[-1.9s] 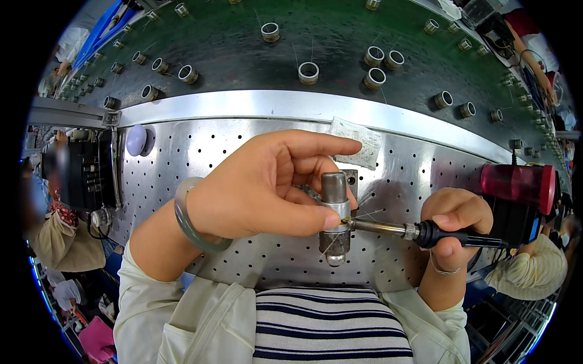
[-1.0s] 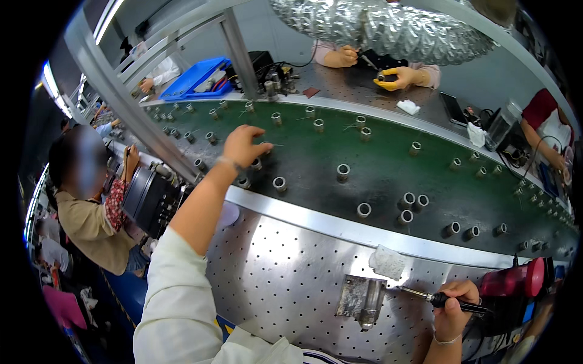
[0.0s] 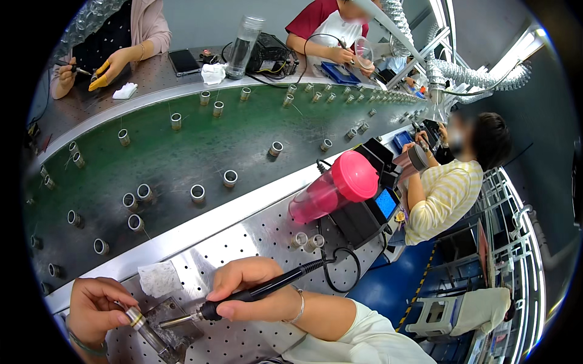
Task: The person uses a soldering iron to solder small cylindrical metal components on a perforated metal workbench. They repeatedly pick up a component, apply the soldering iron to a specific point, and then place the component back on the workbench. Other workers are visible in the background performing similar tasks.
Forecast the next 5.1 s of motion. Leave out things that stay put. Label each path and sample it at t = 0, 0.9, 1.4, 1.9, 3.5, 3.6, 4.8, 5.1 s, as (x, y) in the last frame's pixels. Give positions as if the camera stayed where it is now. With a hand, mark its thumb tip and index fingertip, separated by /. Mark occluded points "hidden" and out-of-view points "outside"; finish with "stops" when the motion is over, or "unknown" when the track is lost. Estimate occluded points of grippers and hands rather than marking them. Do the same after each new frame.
black-handled soldering iron: (211, 310) (224, 318) (223, 322) (222, 322) (227, 317) (230, 315) (224, 320) (227, 322)
small metal coil with wire leads: (136, 318) (167, 340) (161, 340) (161, 339) (163, 338) (164, 338) stops
left hand: (132, 323)/(129, 299) (153, 343)/(150, 296) (162, 347)/(153, 331) (165, 351)/(154, 342) (162, 346)/(155, 291) stops
right hand: (221, 310)/(220, 299) (231, 319)/(227, 303) (232, 327)/(225, 307) (232, 331)/(222, 308) (237, 325)/(230, 304) (238, 322)/(234, 301) (235, 330)/(223, 309) (239, 330)/(223, 310)

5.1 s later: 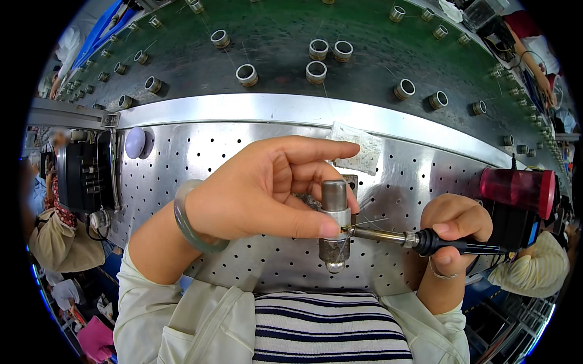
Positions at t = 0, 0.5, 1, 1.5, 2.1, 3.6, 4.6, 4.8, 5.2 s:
black-handled soldering iron: (426, 242) (425, 242) (448, 220) (439, 212) (440, 218) (428, 241) stops
small metal coil with wire leads: (337, 221) (336, 223) (296, 135) (150, 51) (143, 53) stops
small metal coil with wire leads: (220, 39) (220, 39) (220, 39) (220, 39) (220, 39) (337, 223) (342, 219) stops
left hand: (332, 231)/(354, 152) (335, 232)/(354, 155) (306, 151)/(329, 83) (157, 49)/(152, 38) (182, 78)/(170, 45) (326, 231)/(339, 209) (325, 241)/(329, 225) stops
right hand: (428, 258)/(441, 228) (428, 259)/(441, 231) (469, 228)/(463, 209) (461, 217)/(455, 200) (460, 223)/(456, 205) (436, 251)/(444, 227) (425, 260)/(443, 227) stops

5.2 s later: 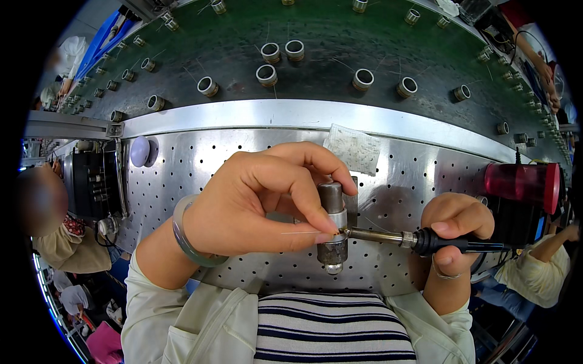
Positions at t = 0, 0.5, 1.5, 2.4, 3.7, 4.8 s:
black-handled soldering iron: (424, 241) (424, 240) (429, 234) (425, 241) (444, 232) (441, 218)
small metal coil with wire leads: (335, 224) (335, 223) (333, 224) (336, 223) (329, 223) (155, 60)
small metal coil with wire leads: (208, 86) (208, 86) (208, 86) (208, 86) (208, 86) (177, 88)
left hand: (324, 243)/(325, 231) (333, 226)/(358, 157) (327, 230)/(351, 157) (327, 232)/(353, 157) (320, 229)/(351, 153) (192, 94)/(181, 67)
right hand: (424, 259)/(440, 227) (424, 257)/(440, 227) (435, 248)/(445, 217) (427, 258)/(441, 229) (464, 245)/(461, 213) (460, 224)/(455, 206)

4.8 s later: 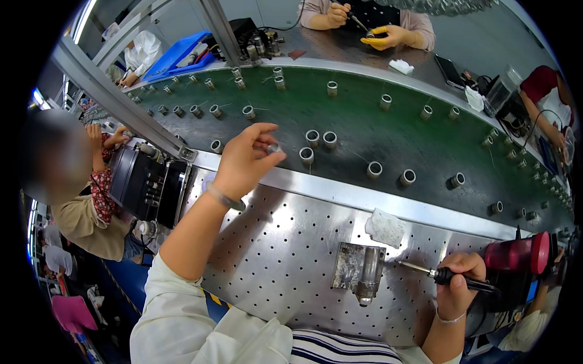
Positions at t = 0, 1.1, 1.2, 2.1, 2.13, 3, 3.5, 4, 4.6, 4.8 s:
black-handled soldering iron: (444, 276) (438, 287) (435, 289) (431, 288) (431, 288) (430, 291) (441, 287) (435, 284) stops
small metal coil with wire leads: (273, 149) (375, 271) stops
left hand: (279, 157)/(273, 130) (373, 271)/(396, 233) (372, 275)/(392, 244) (364, 280)/(371, 270) (363, 280)/(374, 268) (371, 274)/(394, 235) (370, 271)/(391, 227) stops
right hand: (456, 278)/(455, 268) (445, 293)/(451, 277) (442, 295)/(447, 279) (434, 299)/(444, 277) (434, 299)/(444, 278) (428, 303)/(441, 281) (445, 297)/(453, 278) (437, 294)/(447, 275) (438, 296)/(448, 275) (435, 299)/(445, 277)

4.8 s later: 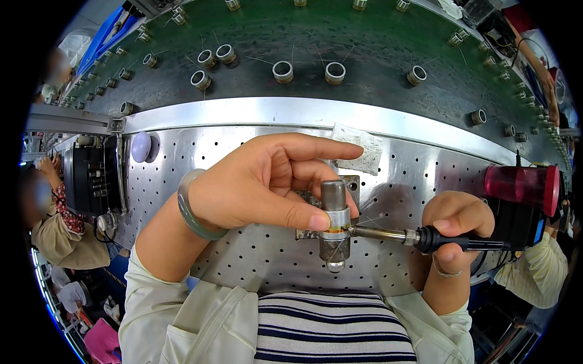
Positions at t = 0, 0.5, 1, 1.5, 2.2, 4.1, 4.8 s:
black-handled soldering iron: (427, 239) (436, 239) (430, 239) (426, 241) (443, 225) (450, 194) (454, 200)
small metal coil with wire leads: (336, 222) (339, 220) (342, 220) (339, 220) (325, 206) hidden hidden
small metal coil with wire leads: (207, 59) (207, 59) (207, 59) (207, 59) (207, 59) (207, 59) (192, 42)
left hand: (325, 225)/(353, 152) (333, 230)/(355, 151) (336, 229)/(355, 152) (336, 228)/(353, 152) (314, 211)/(342, 141) (167, 80)/(161, 62) (226, 54)/(225, 21)
right hand: (428, 254)/(442, 224) (432, 257)/(449, 228) (428, 253)/(445, 226) (425, 256)/(442, 230) (463, 238)/(462, 207) (472, 193)/(463, 186) (475, 202)/(465, 189)

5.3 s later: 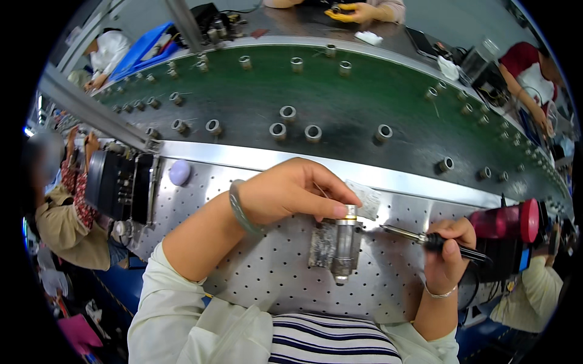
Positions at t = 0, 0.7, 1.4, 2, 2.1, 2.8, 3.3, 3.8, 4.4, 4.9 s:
black-handled soldering iron: (435, 242) (419, 261) (416, 264) (415, 266) (415, 266) (414, 267) (423, 262) (420, 263) (412, 267) (413, 266)
small metal coil with wire leads: (347, 214) (341, 254) (345, 253) stops
left hand: (340, 220)/(359, 206) (340, 245)/(358, 193) (344, 250)/(360, 224) (339, 258)/(341, 247) (339, 258)/(340, 247) (344, 249)/(364, 202) (338, 251)/(361, 201) (340, 251)/(361, 203) stops
right hand: (450, 245)/(444, 235) (429, 266)/(432, 251) (423, 274)/(430, 252) (415, 278)/(426, 254) (414, 277)/(425, 254) (413, 281)/(424, 257) (428, 272)/(435, 250) (422, 274)/(430, 252) (412, 280)/(424, 255) (413, 280)/(424, 255)

